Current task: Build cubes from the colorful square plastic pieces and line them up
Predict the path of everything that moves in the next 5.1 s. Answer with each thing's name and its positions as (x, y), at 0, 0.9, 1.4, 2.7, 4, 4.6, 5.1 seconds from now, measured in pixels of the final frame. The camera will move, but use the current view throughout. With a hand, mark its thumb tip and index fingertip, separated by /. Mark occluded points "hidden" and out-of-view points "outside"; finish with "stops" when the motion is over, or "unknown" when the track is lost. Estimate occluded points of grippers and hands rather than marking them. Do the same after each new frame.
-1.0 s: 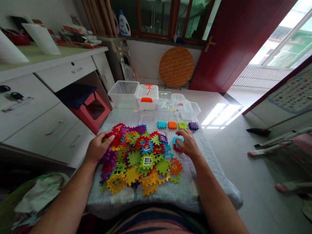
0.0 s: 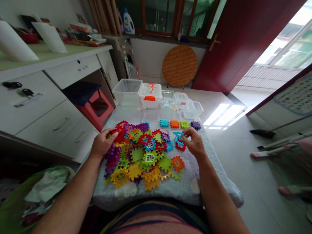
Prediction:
light blue square frame piece: (179, 136) (180, 136) (181, 140) (165, 121) stops
light blue square frame piece: (180, 142) (180, 139) (180, 139) (165, 120) stops
purple square window piece: (166, 137) (166, 137) (166, 137) (166, 137) (169, 135) (196, 124) (195, 124)
right hand: (183, 137)/(184, 136) (180, 141)/(180, 130) (179, 144)/(178, 136) (165, 125)/(164, 117) (169, 140)/(165, 133) (200, 128)/(195, 119) (198, 129)/(193, 121)

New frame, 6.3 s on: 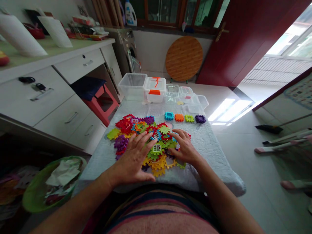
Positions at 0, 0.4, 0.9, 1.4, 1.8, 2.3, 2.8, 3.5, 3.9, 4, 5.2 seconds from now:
solid purple square piece: (149, 120) (149, 120) (149, 120) (149, 120) (149, 120) hidden hidden (145, 120) (155, 113) (164, 114) (185, 128)
left hand: (155, 180)/(158, 143) (165, 172)/(167, 147) (168, 162)/(168, 145) (121, 117)/(121, 117) (131, 116)/(131, 117) (120, 119)/(121, 120) (121, 121)/(121, 121) stops
right hand: (170, 148)/(167, 135) (177, 146)/(173, 141) (179, 143)/(176, 140) (158, 122)/(157, 121) (149, 119)/(146, 117) (147, 120)/(148, 117) (147, 123)/(147, 121) (146, 123)/(145, 119) (159, 113)/(155, 110) (168, 114)/(164, 110) (183, 132)/(184, 124)

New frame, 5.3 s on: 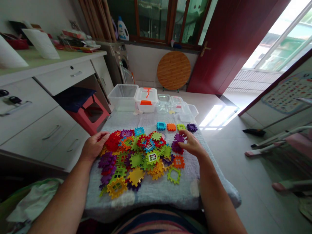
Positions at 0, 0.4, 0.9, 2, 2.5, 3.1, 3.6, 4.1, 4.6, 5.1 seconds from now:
solid purple square piece: (179, 138) (177, 145) (173, 135) (150, 127) stops
light blue square piece: (139, 131) (139, 131) (139, 131) (139, 131) (139, 131) (140, 131) (140, 132) (141, 130) (147, 156) (146, 161)
left hand: (108, 135)/(109, 134) (108, 135)/(109, 135) (109, 135)/(110, 134) (109, 135)/(110, 135) (115, 125)/(119, 126) (138, 132)/(138, 131) (136, 135)/(138, 136) (136, 131)/(138, 132) (140, 156)/(146, 154) (122, 140)/(125, 135)
right hand: (180, 143)/(178, 133) (176, 151)/(174, 139) (174, 140)/(170, 129) (158, 120)/(158, 109) (184, 139)/(181, 136) (184, 138)/(182, 137) stops

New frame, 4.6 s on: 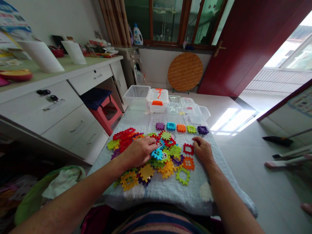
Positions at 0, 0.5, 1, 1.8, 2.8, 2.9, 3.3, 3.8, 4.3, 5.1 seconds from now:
orange square frame piece: hidden (132, 134) (133, 130) (139, 148) (153, 149) stops
orange square frame piece: hidden (139, 139) (139, 139) (136, 141) (138, 152) (137, 152) (140, 152) (153, 143) (152, 147) (152, 147)
left hand: (151, 153)/(156, 152) (135, 136)/(137, 132) (129, 130)/(130, 130) (137, 143)/(138, 136) (143, 157)/(146, 146) (137, 158)/(143, 144) (135, 152)/(139, 150) (155, 144)/(156, 143) (138, 137)/(138, 132) (127, 134)/(127, 133)
right hand: (195, 142)/(192, 141) (195, 142)/(192, 141) (194, 142)/(191, 141) (194, 142)/(191, 141) (194, 142)/(191, 141) (194, 142)/(191, 141) (193, 142)/(191, 141) (194, 142)/(191, 141) (180, 141)/(178, 140) (155, 155)/(149, 146)

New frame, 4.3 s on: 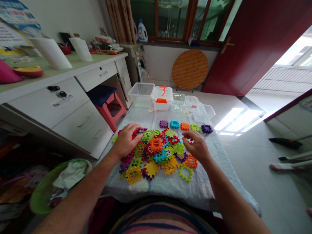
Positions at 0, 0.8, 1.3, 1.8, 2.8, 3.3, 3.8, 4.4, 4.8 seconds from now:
orange square frame piece: (156, 146) (155, 145) (168, 132) (184, 124) stops
orange square frame piece: (156, 144) (155, 144) (168, 131) (184, 123) stops
left hand: (142, 134)/(143, 129) (131, 131)/(132, 130) (127, 129)/(128, 129) (126, 129)/(128, 129) (126, 129)/(128, 130) (126, 129)/(128, 130) (128, 131)/(128, 130) (126, 132)/(126, 130) (141, 138)/(141, 133)
right hand: (183, 139)/(181, 138) (159, 151)/(153, 143) (169, 137)/(165, 128) (184, 128)/(183, 121) (182, 131)/(183, 123) (182, 130)/(183, 123) (186, 129)/(187, 120) (193, 144)/(191, 143) (192, 143)/(192, 144)

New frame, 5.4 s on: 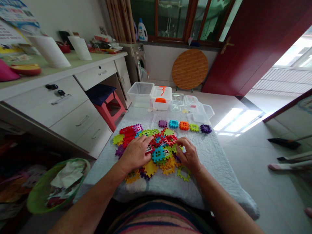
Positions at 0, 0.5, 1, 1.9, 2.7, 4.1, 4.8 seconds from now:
red piece with white window: (149, 149) (158, 138) (158, 137) (157, 146) (161, 145) (152, 123) (153, 122)
left hand: (148, 153)/(155, 139) (160, 142)/(161, 127) (162, 141)/(162, 131) (155, 151)/(165, 138) (160, 149)/(167, 136) (151, 128)/(156, 117) (150, 125)/(158, 117)
right hand: (177, 147)/(175, 146) (175, 145)/(174, 142) (175, 142)/(171, 142) (183, 141)/(180, 140) (188, 139)/(185, 137) (191, 137)/(189, 136) (191, 138)/(188, 136)

